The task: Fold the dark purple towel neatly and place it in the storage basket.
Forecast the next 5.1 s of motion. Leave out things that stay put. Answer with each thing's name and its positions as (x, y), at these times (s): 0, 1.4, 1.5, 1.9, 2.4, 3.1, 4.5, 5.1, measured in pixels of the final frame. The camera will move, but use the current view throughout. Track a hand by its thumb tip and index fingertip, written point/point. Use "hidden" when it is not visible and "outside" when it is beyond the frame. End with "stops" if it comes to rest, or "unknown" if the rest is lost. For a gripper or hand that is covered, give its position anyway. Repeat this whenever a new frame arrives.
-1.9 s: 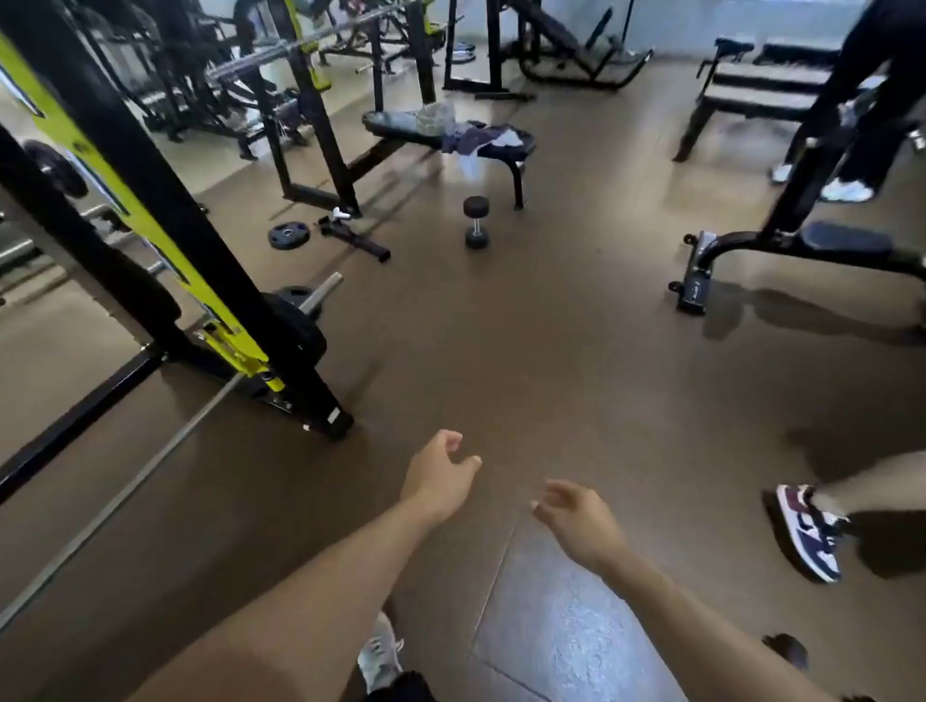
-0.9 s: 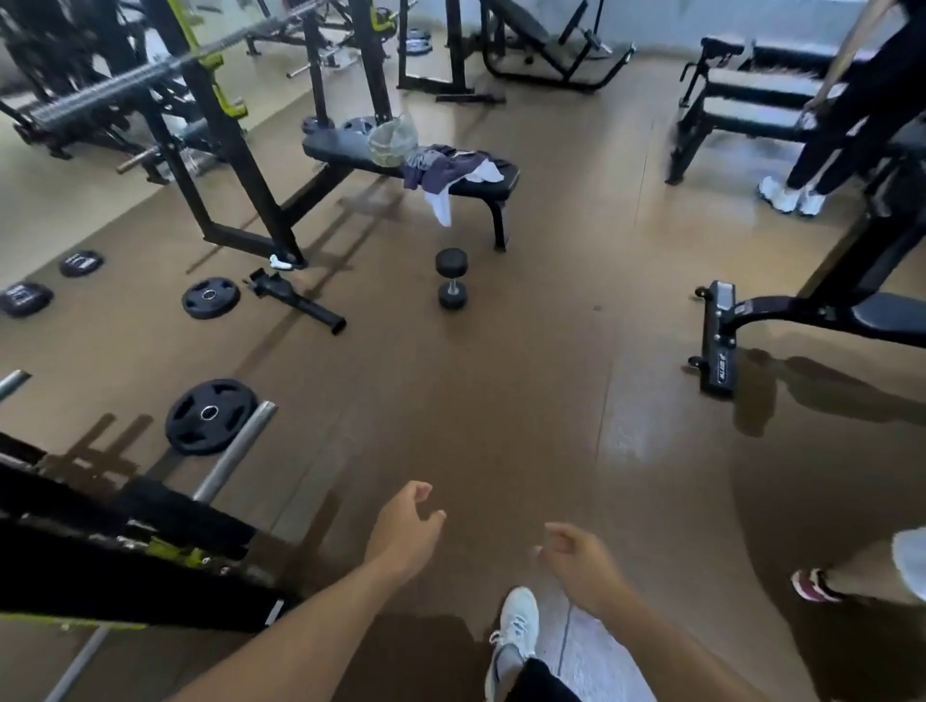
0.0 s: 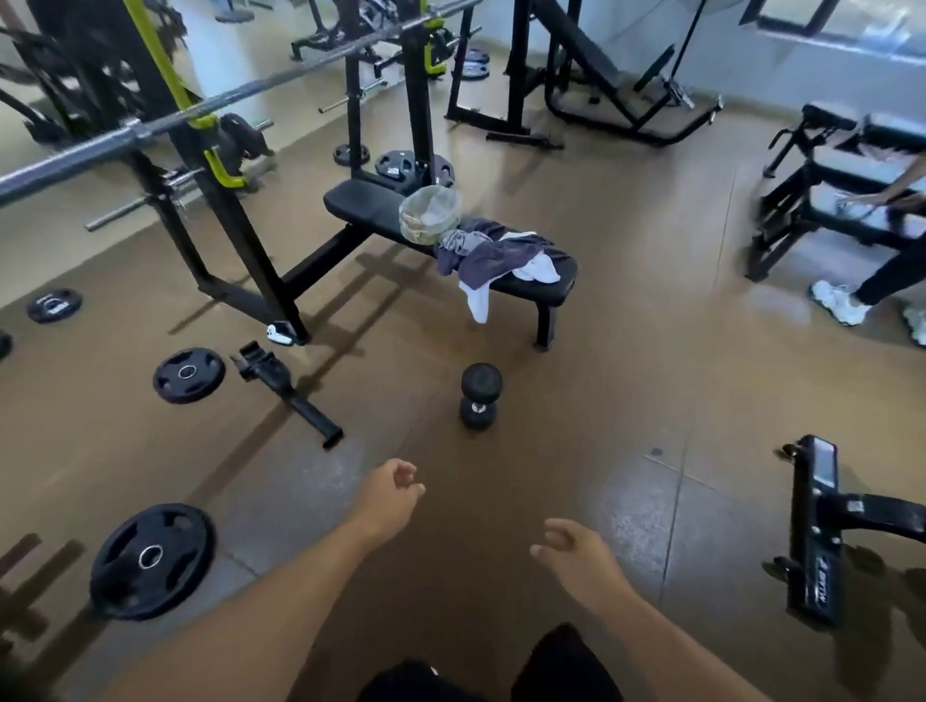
dark purple towel: (499, 258) (499, 258) (499, 258) (499, 258) (502, 269) (497, 267) (512, 243) (509, 239)
left hand: (419, 488)/(413, 476) (458, 195)/(453, 198) (465, 192)/(459, 195) (492, 205)/(487, 206) (498, 243)/(497, 244) (499, 236)/(501, 235) (502, 228)/(495, 226) (498, 216)/(500, 215)
right hand: (529, 553)/(543, 529) (495, 213)/(503, 219) (499, 208)/(506, 215) (512, 217)/(510, 221) (505, 243)/(508, 246) (508, 242)/(507, 237) (517, 222)/(520, 229) (519, 238)/(528, 240)

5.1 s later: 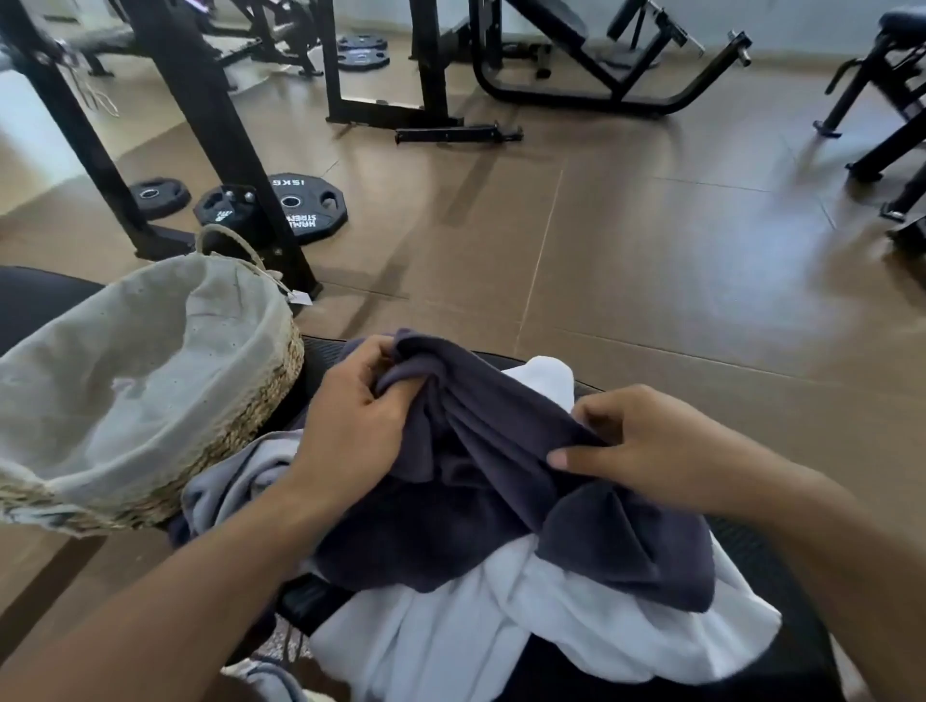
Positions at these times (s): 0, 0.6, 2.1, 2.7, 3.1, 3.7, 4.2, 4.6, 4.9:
dark purple towel: (499, 470) (511, 463) (516, 485) (505, 485) (508, 486) (495, 478) (542, 487) (542, 484) (548, 493)
left hand: (422, 368)/(431, 358) (461, 399)/(403, 419) (509, 452)/(527, 393) (487, 421)/(486, 406) (499, 430)/(504, 411) (452, 384)/(458, 380) (503, 432)/(522, 417) (502, 440)/(539, 415) (529, 457)/(540, 422)
right hand: (550, 462)/(593, 462) (589, 386)/(576, 354) (537, 427)/(522, 408) (520, 418)/(514, 416) (515, 439)/(510, 406) (519, 437)/(543, 427) (523, 445)/(529, 437) (517, 428)/(532, 416) (514, 429)/(530, 420)

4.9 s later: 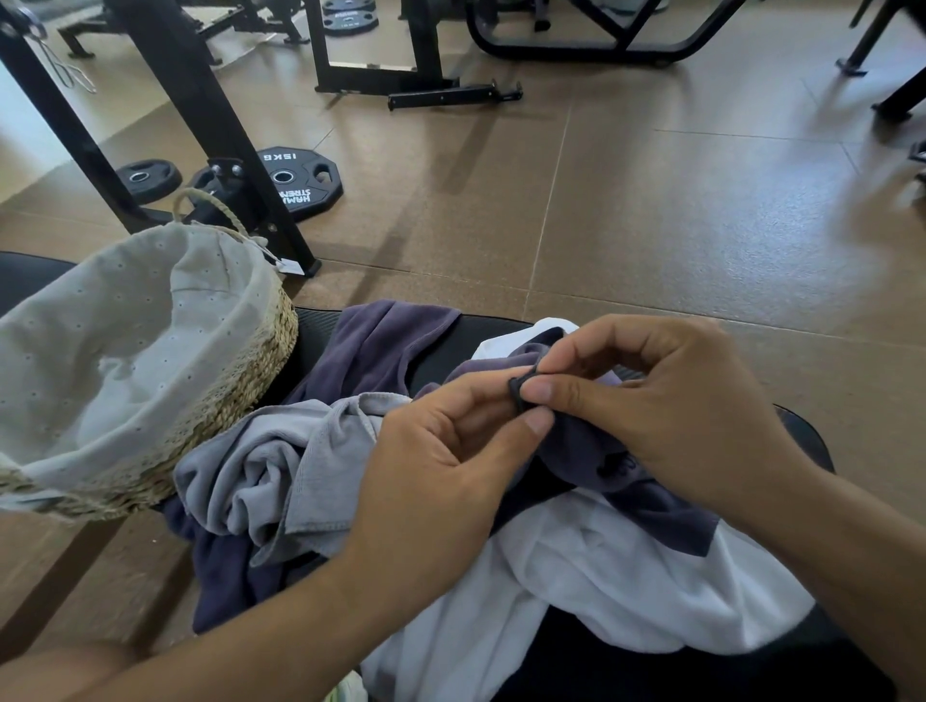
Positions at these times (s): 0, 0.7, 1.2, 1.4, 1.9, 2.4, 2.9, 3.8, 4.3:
dark purple towel: (564, 456) (484, 425) (491, 474) (490, 473) (482, 459) (498, 433) (507, 471) (506, 493) (510, 482)
left hand: (542, 417)/(553, 377) (390, 293)/(396, 300) (372, 290)/(393, 300) (388, 304)/(402, 310) (343, 264)/(358, 283) (342, 251)/(346, 255) (383, 378)/(363, 362) (432, 395)/(411, 394) (423, 388)/(411, 361)
right hand: (523, 387)/(542, 376) (540, 405)/(522, 386) (558, 361)/(534, 333) (553, 358)/(526, 323) (591, 355)/(613, 361) (708, 353)/(755, 317) (687, 350)/(725, 354) (646, 402)/(671, 387) (661, 391)/(676, 360)

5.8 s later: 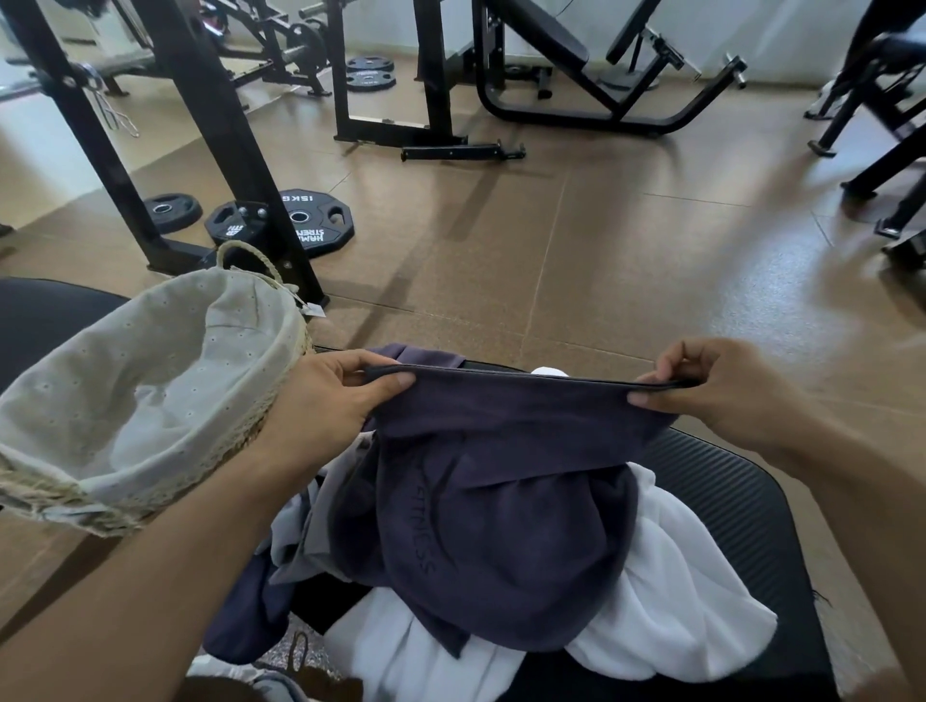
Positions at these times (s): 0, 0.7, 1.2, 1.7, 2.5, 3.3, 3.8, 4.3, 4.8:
dark purple towel: (499, 492) (498, 470) (528, 527) (538, 582) (535, 578) (538, 585) (526, 571) (525, 524) (533, 527)
left hand: (408, 378)/(410, 372) (381, 330)/(405, 341) (397, 356)/(414, 364) (503, 431)/(517, 428) (507, 427)/(512, 426) (477, 423)/(518, 441) (471, 425)/(483, 405) (485, 456)/(483, 421) (465, 418)/(436, 381)
right hand: (634, 405)/(659, 390) (642, 320)/(655, 337) (625, 365)/(641, 376) (507, 437)/(513, 432) (514, 429)/(544, 443) (491, 452)/(528, 451) (516, 435)/(541, 435) (570, 402)/(568, 364) (595, 370)/(583, 353)

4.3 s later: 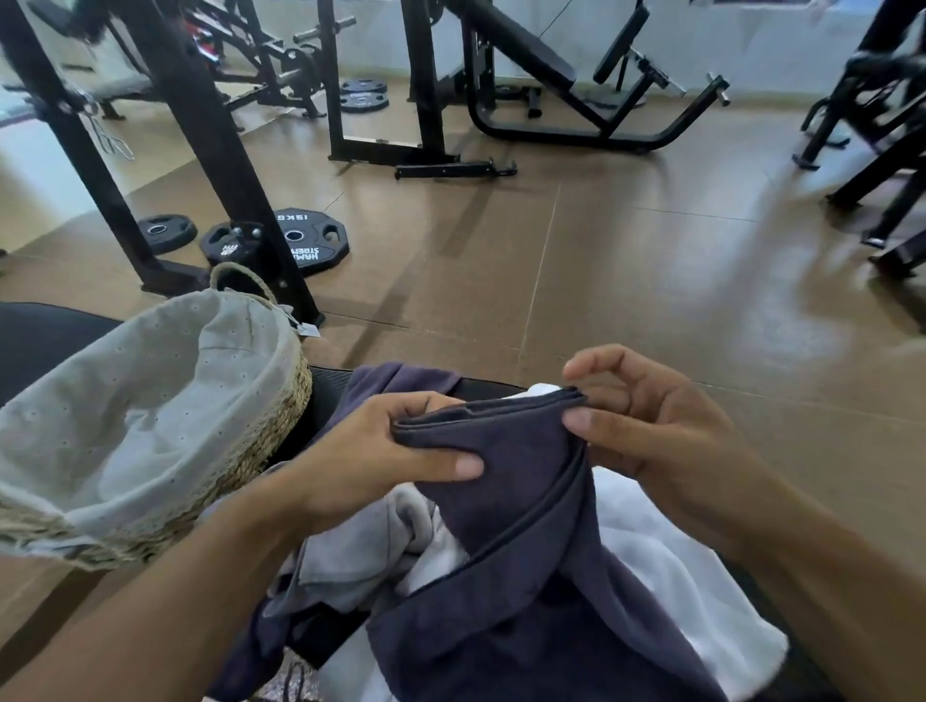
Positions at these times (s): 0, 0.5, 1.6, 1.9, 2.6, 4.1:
dark purple towel: (528, 550) (536, 551) (483, 619) (470, 607) (498, 500) (489, 476)
left hand: (485, 479)/(482, 442) (464, 439)/(433, 402) (529, 500)/(513, 462) (502, 444)/(487, 449) (412, 350)/(407, 363) (362, 423)/(353, 425)
right hand: (571, 423)/(567, 384) (595, 388)/(581, 370) (510, 461)/(525, 427) (487, 447)/(490, 440) (563, 464)/(545, 476) (625, 447)/(591, 445)

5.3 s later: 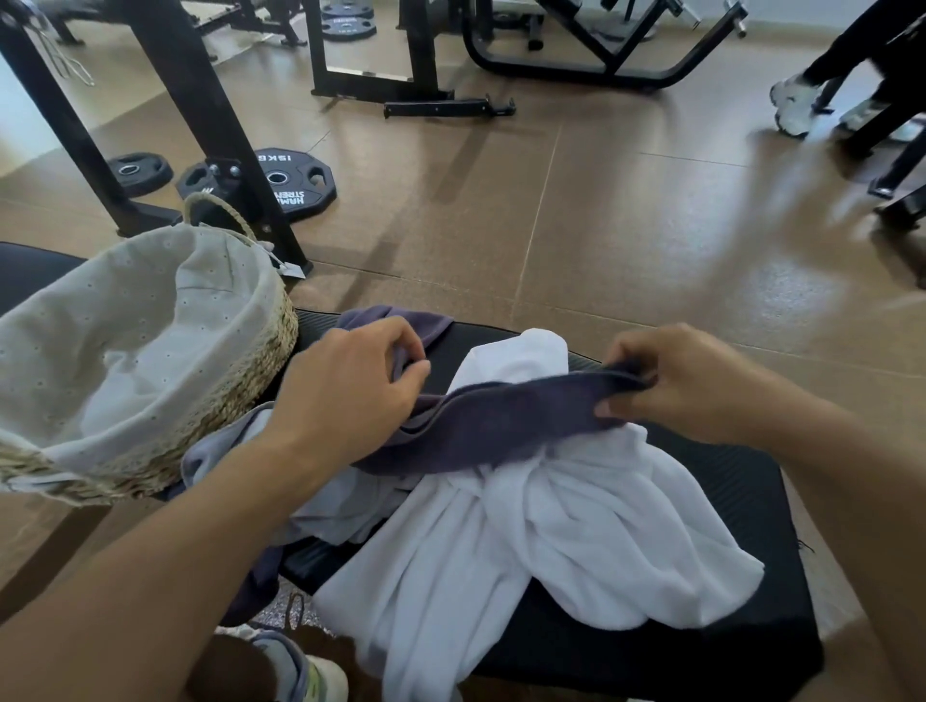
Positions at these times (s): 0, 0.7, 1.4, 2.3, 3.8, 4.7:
dark purple towel: (492, 420) (508, 444) (513, 439) (513, 440) (510, 355) (497, 370)
left hand: (428, 357)/(420, 359) (514, 397)/(519, 406) (510, 382)/(520, 382) (505, 388)/(517, 394) (443, 326)/(374, 369) (388, 293)/(356, 349)
right hand: (598, 411)/(609, 395) (531, 409)/(552, 389) (529, 386)/(533, 377) (520, 396)/(522, 384) (671, 269)/(672, 260) (655, 272)/(651, 279)

